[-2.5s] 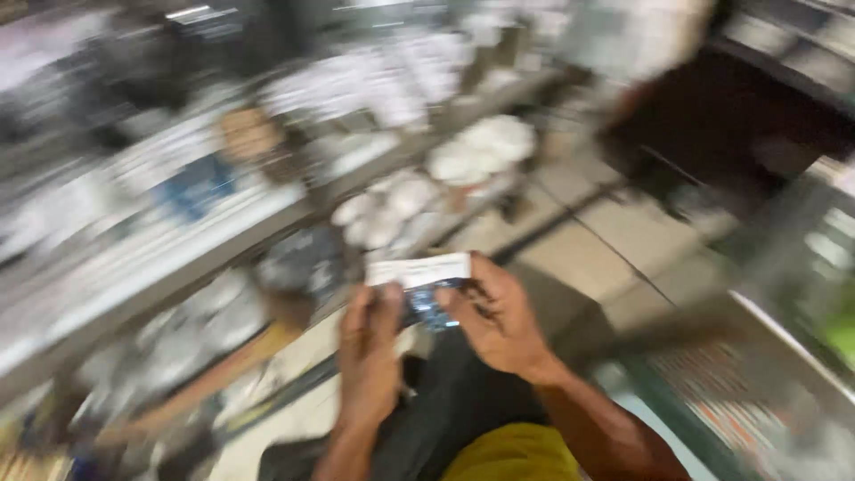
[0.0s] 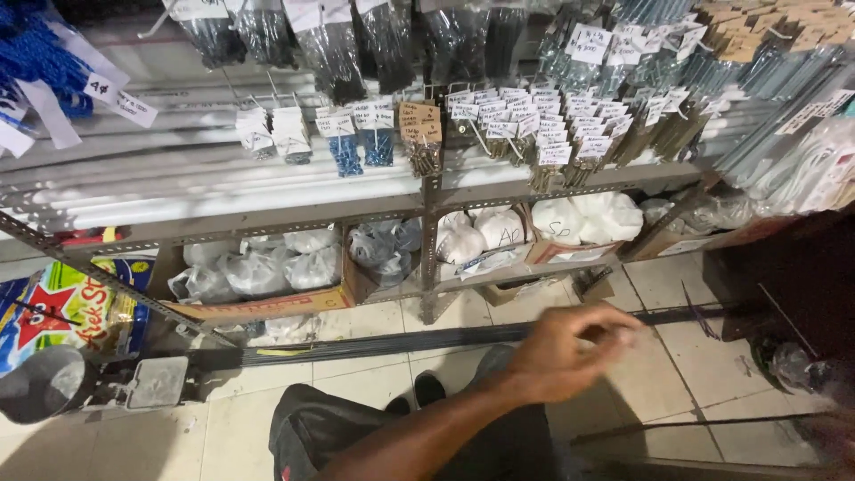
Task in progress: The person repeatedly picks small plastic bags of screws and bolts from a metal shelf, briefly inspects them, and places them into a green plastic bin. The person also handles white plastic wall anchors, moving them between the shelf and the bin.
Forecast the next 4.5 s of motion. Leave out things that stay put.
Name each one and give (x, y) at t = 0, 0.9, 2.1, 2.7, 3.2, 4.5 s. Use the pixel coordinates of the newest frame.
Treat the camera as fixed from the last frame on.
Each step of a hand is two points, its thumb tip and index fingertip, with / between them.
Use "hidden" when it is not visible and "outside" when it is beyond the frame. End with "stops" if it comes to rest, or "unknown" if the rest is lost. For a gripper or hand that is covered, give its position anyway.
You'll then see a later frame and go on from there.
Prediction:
bag of bronze screws with brown label: (422, 144) (422, 155) (344, 206) (340, 215) (343, 233) (414, 317)
bag of bronze screws with brown label: hidden (420, 121) (423, 135) (420, 140) (421, 171) (420, 314)
left hand: (625, 336)/(637, 328) (397, 229)/(402, 226) (358, 200)/(353, 220) (353, 210)/(347, 229) (351, 225)/(353, 241) (400, 296)/(432, 301)
right hand: (725, 403)/(714, 372) (409, 168)/(432, 160) (404, 161)/(434, 150) (417, 155)/(432, 149) (423, 176)/(432, 181) (412, 365)/(434, 304)

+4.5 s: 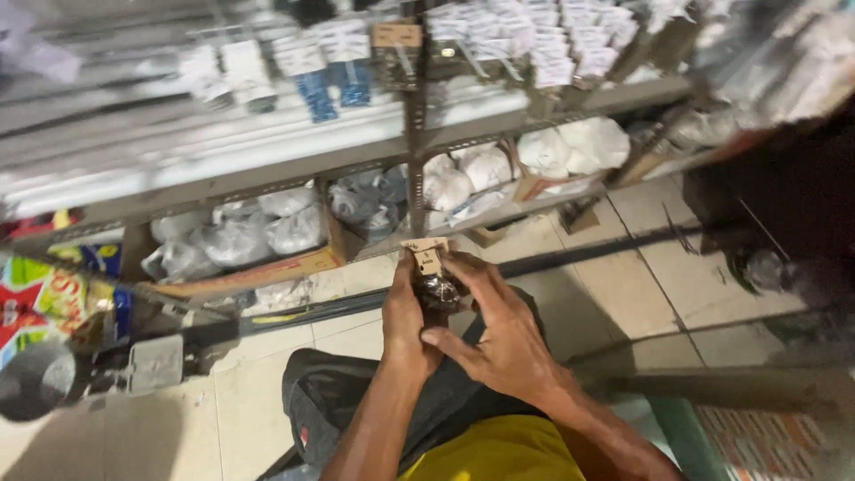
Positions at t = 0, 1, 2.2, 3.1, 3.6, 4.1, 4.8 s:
bag of bronze screws with brown label: (430, 274) outside outside outside hidden hidden hidden
bag of bronze screws with brown label: (436, 270) outside outside outside hidden hidden hidden
left hand: (407, 253)/(440, 254) outside outside outside (711, 228)/(707, 230) (424, 212)/(431, 210) (301, 172)/(300, 170)
right hand: (435, 325)/(449, 257) outside outside unknown

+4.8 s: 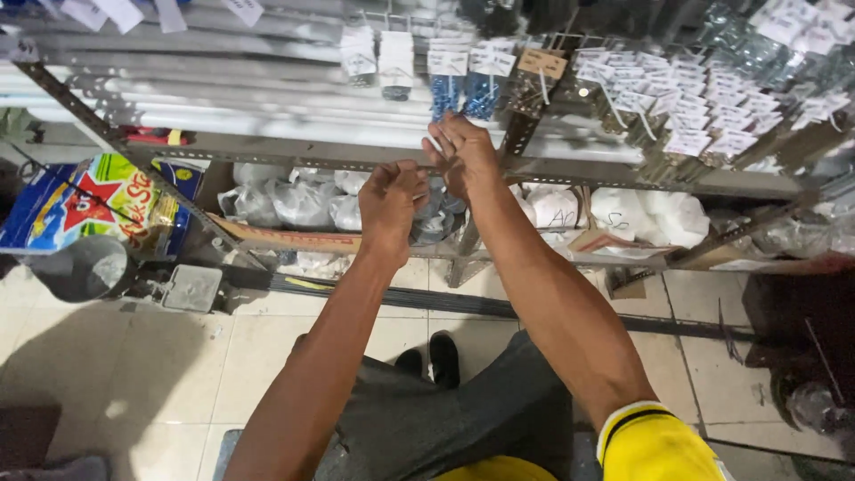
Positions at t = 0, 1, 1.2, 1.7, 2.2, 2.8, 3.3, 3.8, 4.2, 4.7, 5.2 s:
small bag of blue screws with white label: (446, 87) (457, 97) (456, 101) (451, 111) (434, 153) (422, 171) (431, 215) (468, 267) (478, 300) (509, 320) (505, 344)
small bag of blue screws with white label: (485, 86) (485, 86) (485, 86) (485, 86) (485, 86) (493, 109) (492, 186) (477, 269) (448, 314) (447, 341) (455, 341)
left hand: (420, 172)/(417, 168) (446, 132)/(441, 133) (451, 114)/(445, 115) (443, 106)/(442, 117) (429, 137)/(429, 147) (416, 155)/(420, 157) (418, 198)/(423, 203) (469, 261)/(446, 242) (432, 272)/(467, 271) (435, 298)/(453, 322) (448, 340)/(439, 326)
right hand: (445, 116)/(451, 116) (457, 128)/(473, 117) (455, 136)/(472, 118) (477, 138)/(473, 130) (484, 115)/(493, 111) (486, 128)/(502, 127) (488, 208)/(494, 198) (478, 283)/(480, 263) (493, 342)/(494, 316) (509, 339)/(507, 319) (508, 367)/(512, 331)

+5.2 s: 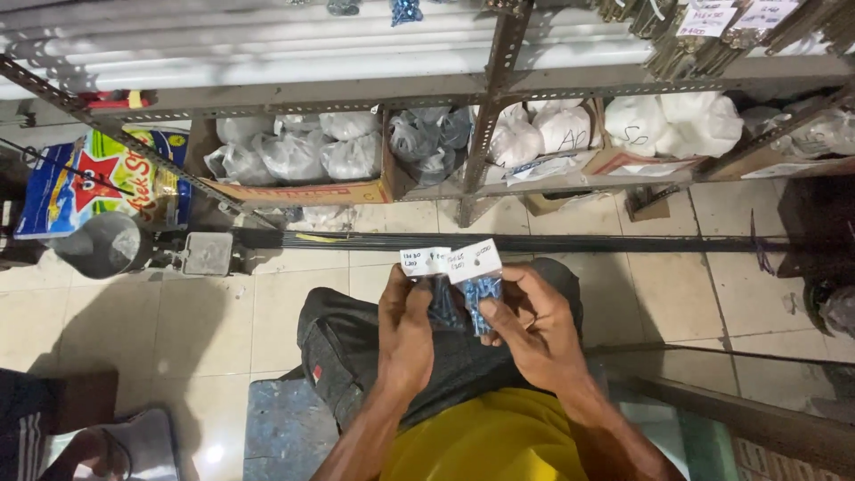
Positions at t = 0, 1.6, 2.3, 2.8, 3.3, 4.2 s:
small bag of blue screws with white label: (480, 283) (598, 303) outside hidden hidden hidden
small bag of blue screws with white label: (434, 285) (648, 300) outside hidden hidden hidden
small bag of blue screws with white label: (406, 9) (406, 9) (406, 9) (406, 9) (406, 9) outside
left hand: (426, 285)/(420, 270) (581, 297)/(575, 266) (739, 385)/(729, 362) (686, 342)/(688, 349) (603, 276)/(612, 284) (336, 210)/(347, 201)
right hand: (486, 307)/(490, 268) (587, 327)/(627, 282) outside unknown

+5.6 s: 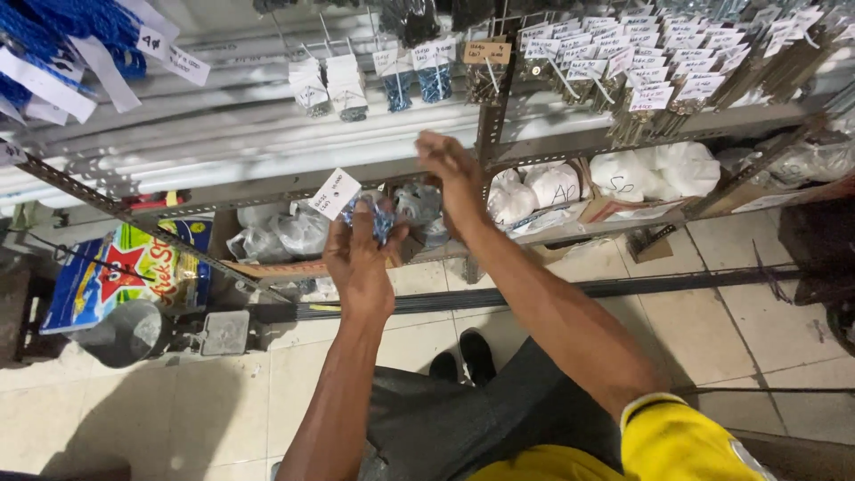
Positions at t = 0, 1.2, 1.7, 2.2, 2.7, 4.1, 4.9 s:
small bag of blue screws with white label: (357, 210) (394, 243) (403, 257) (436, 271) (460, 282) outside hidden
small bag of blue screws with white label: (434, 72) (438, 128) (410, 258) (439, 271) (460, 282) outside hidden
left hand: (361, 203)/(370, 199) (392, 240)/(403, 236) (376, 264)/(396, 245) (423, 274)/(430, 247) (440, 281)/(446, 263) (665, 367)/(665, 357) (582, 333)/(583, 336)
right hand: (420, 152)/(421, 133) (440, 147)/(448, 135) (418, 290)/(418, 256) (442, 302)/(449, 255) (460, 310)/(464, 266) outside unknown

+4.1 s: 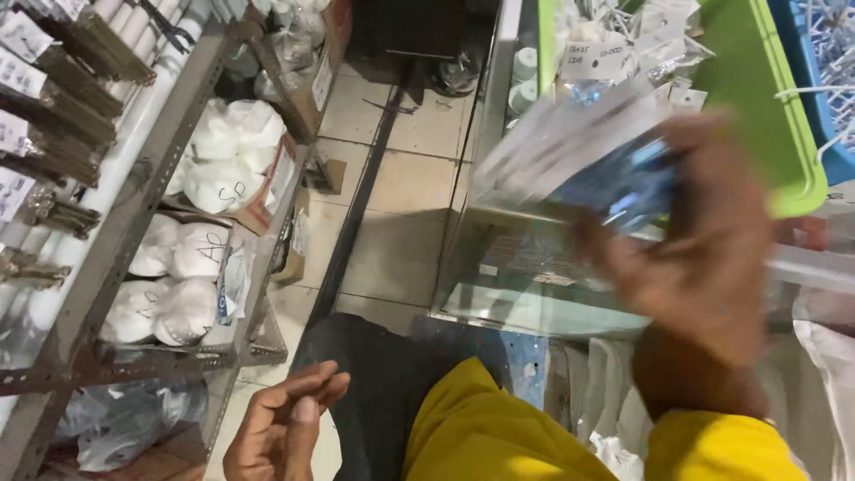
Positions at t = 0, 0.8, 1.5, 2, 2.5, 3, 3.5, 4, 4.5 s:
left hand: (306, 405)/(315, 375) outside outside outside outside outside outside outside outside

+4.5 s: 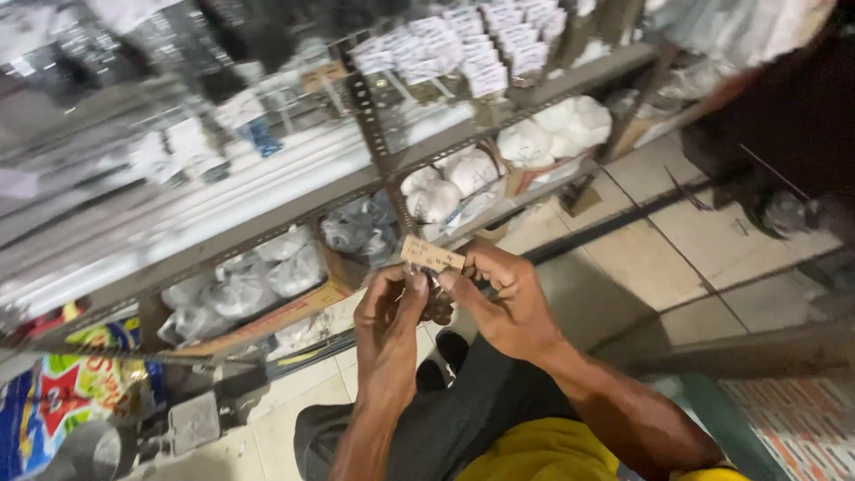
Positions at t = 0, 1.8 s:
left hand: (417, 281)/(428, 283) outside
right hand: (441, 277)/(457, 293) (660, 246)/(629, 262)

